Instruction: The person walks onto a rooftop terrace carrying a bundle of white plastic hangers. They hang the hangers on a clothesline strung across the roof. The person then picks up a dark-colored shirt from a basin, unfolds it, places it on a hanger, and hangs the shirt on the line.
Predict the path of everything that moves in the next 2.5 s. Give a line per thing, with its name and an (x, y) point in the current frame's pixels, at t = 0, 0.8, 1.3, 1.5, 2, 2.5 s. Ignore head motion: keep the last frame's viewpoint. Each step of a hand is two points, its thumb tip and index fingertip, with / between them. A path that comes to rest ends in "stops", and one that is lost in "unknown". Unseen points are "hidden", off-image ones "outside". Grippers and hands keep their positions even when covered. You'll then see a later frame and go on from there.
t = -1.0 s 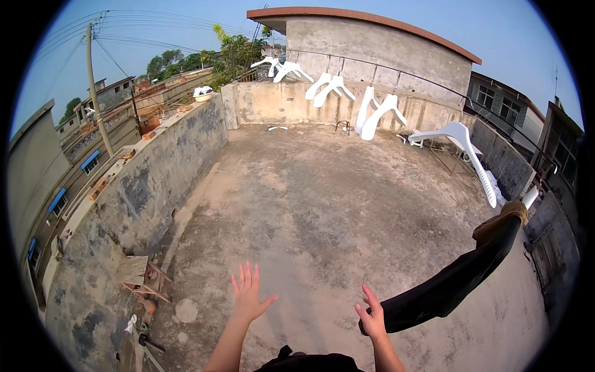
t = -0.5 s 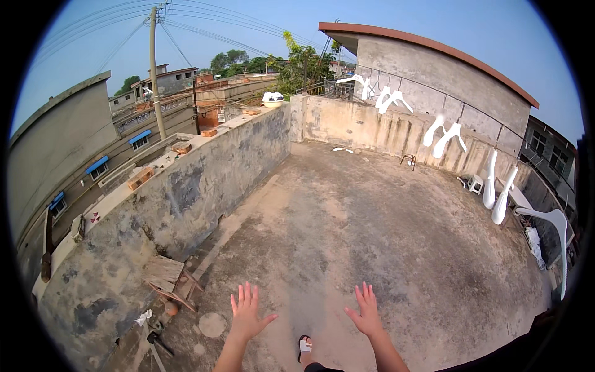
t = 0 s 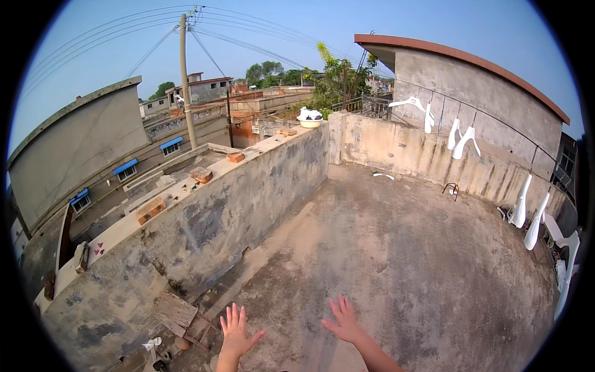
left hand: (265, 329)/(239, 304) (288, 215)/(278, 200) unknown
right hand: (323, 324)/(333, 301) (340, 223)/(353, 216) unknown

